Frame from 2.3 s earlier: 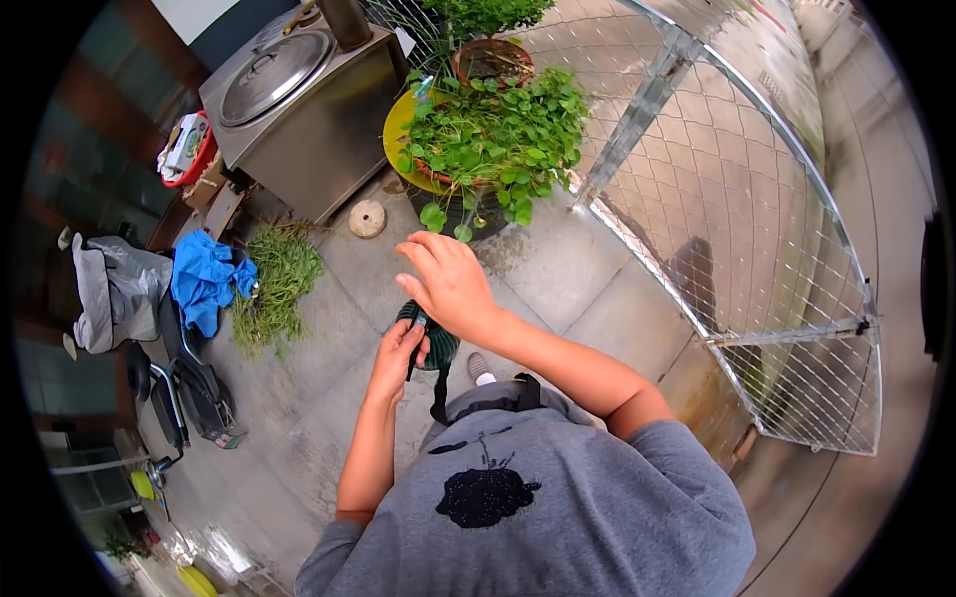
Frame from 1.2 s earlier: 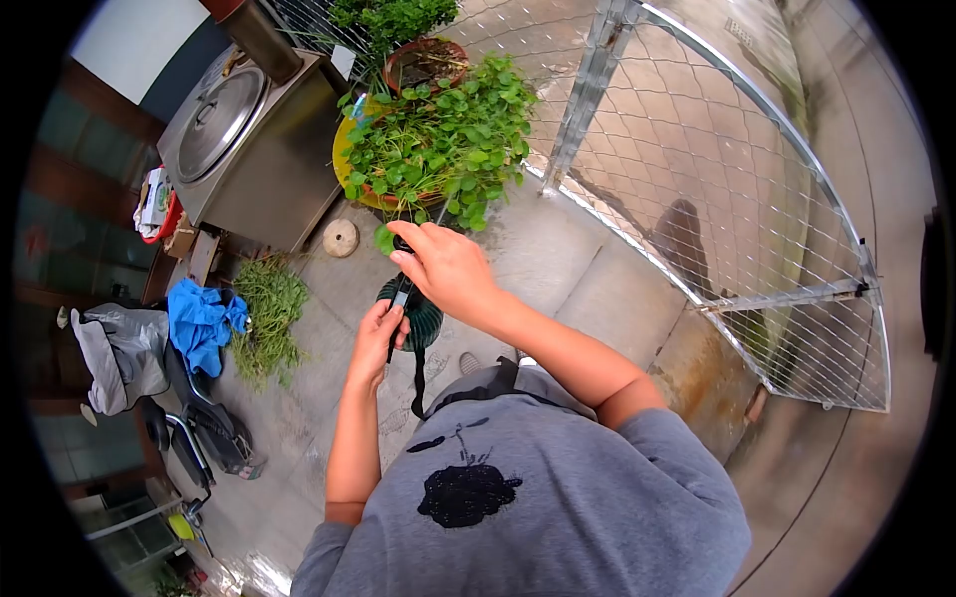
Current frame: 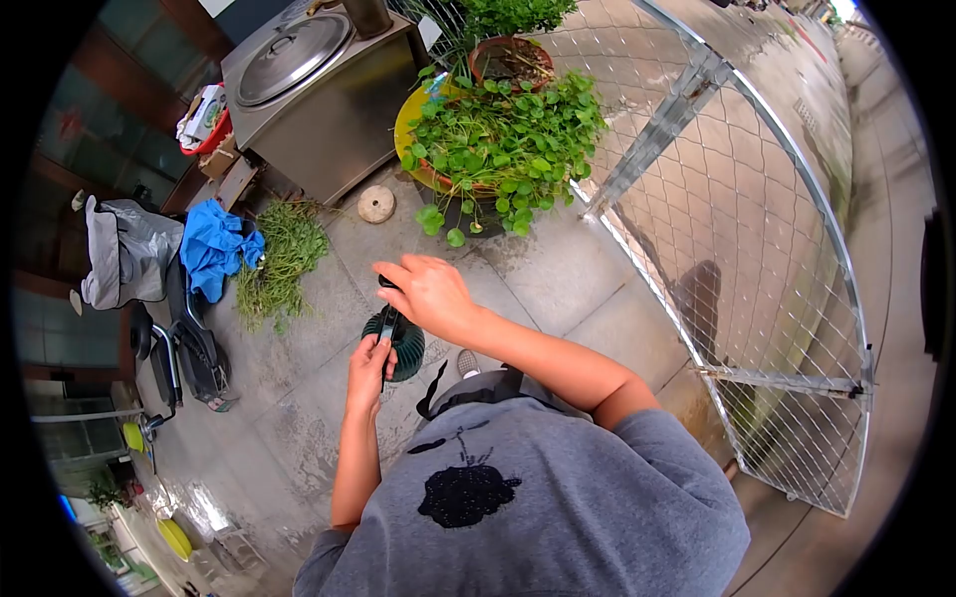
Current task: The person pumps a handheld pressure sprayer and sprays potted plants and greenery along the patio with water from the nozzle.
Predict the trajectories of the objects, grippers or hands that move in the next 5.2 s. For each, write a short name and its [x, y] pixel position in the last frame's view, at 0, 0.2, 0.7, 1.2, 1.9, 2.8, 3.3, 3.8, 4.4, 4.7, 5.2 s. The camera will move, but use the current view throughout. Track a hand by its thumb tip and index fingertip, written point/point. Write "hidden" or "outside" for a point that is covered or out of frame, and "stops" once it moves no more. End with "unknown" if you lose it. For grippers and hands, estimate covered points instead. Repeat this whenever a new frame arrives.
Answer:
dark green ribbed pressure sprayer: [393, 339] [402, 339] [430, 322] [425, 330] [395, 352] [442, 313] [431, 315] [409, 307] [440, 321] [448, 332] [439, 332]
left hand: [386, 337]/[392, 346] [397, 339]/[400, 350] [422, 324]/[422, 335] [417, 331]/[418, 341] [392, 354]/[395, 362] [433, 319]/[434, 329] [423, 321]/[427, 326] [413, 322]/[419, 316] [433, 328]/[438, 328] [437, 336]/[440, 342] [429, 333]/[432, 342]
right hand: [384, 295]/[381, 269] [401, 294]/[400, 270] [440, 283]/[444, 255] [435, 294]/[438, 265] [400, 316]/[399, 291] [454, 283]/[458, 253] [436, 283]/[436, 248] [412, 304]/[406, 261] [408, 278]/[427, 259] [439, 261]/[420, 248] [431, 278]/[408, 271]

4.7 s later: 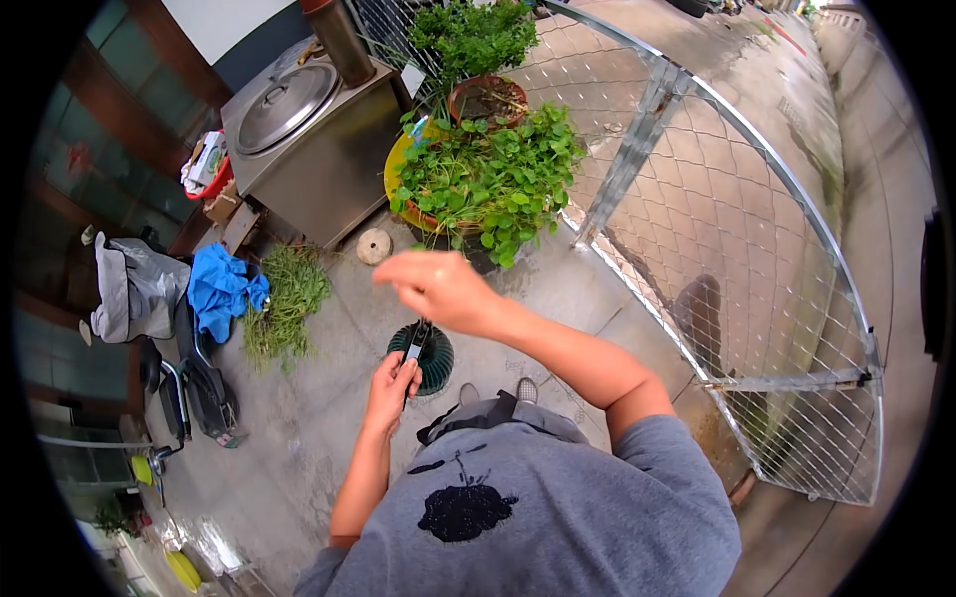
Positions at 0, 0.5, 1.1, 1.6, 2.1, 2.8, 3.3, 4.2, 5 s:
right hand: [399, 287]/[383, 277] [401, 305]/[380, 300] [394, 277]/[374, 270] [394, 289]/[378, 284] [407, 318]/[390, 310] [406, 312]/[393, 301] [409, 332]/[394, 318] [408, 333]/[396, 318] [412, 323]/[401, 305]

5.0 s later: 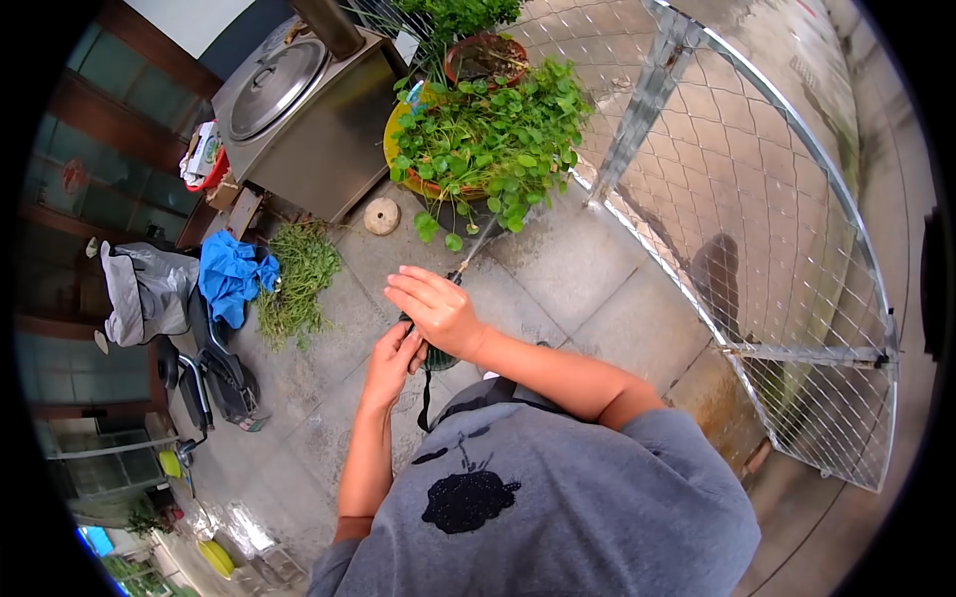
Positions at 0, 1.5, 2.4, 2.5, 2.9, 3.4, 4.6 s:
dark green ribbed pressure sprayer: [424, 340] [408, 357] [396, 348] [399, 348] [415, 337] [430, 370] [449, 489]
left hand: [418, 329]/[421, 340] [398, 352]/[403, 365] [381, 355]/[391, 360] [383, 354]/[394, 359] [399, 342]/[410, 348] [417, 373]/[427, 383] [442, 487]/[450, 489]
right hand: [408, 308]/[395, 290] [403, 328]/[390, 310] [429, 357]/[411, 315] [427, 359]/[411, 310] [433, 356]/[424, 300] [456, 382]/[431, 334] [476, 498]/[452, 478]

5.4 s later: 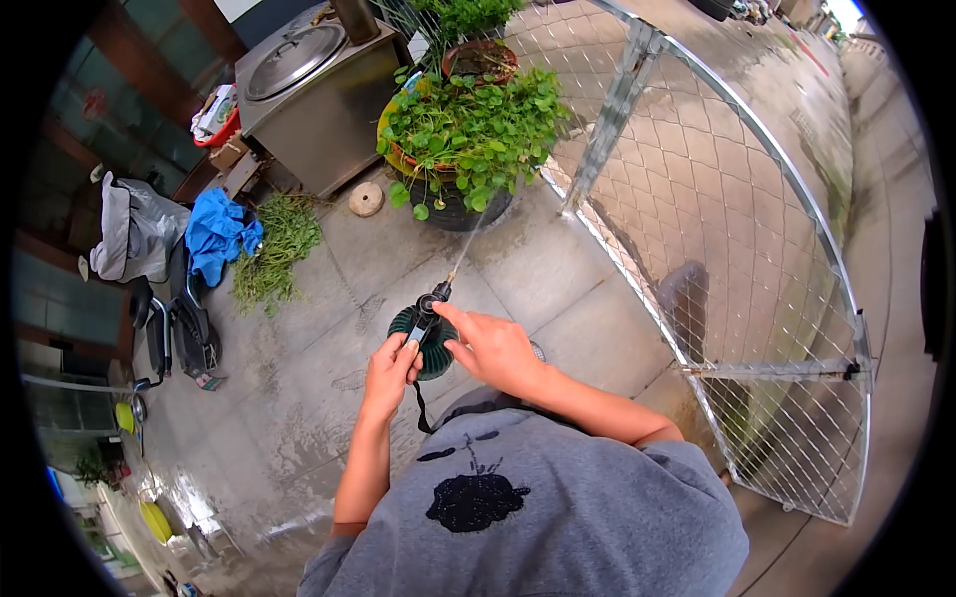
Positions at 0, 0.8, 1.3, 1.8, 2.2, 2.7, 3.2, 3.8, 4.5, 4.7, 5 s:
dark green ribbed pressure sprayer: [421, 334] [442, 337] [436, 363] [453, 340] [490, 303] [504, 296] [475, 327] [480, 323] [497, 296] [489, 306] [473, 321]
left hand: [413, 341]/[419, 350] [430, 345]/[439, 354] [441, 346]/[449, 362] [456, 344]/[462, 353] [477, 317]/[484, 328] [490, 310]/[496, 319] [462, 339]/[470, 347] [465, 334]/[473, 341] [483, 312]/[486, 323] [476, 317]/[482, 328] [460, 329]/[469, 341]
right hand: [452, 346]/[440, 304] [468, 334]/[443, 294] [476, 335]/[443, 299] [484, 318]/[471, 293] [514, 295]/[505, 265] [529, 291]/[520, 261] [503, 326]/[480, 286] [504, 320]/[487, 284] [516, 290]/[512, 267] [510, 296]/[502, 270] [500, 317]/[478, 280]

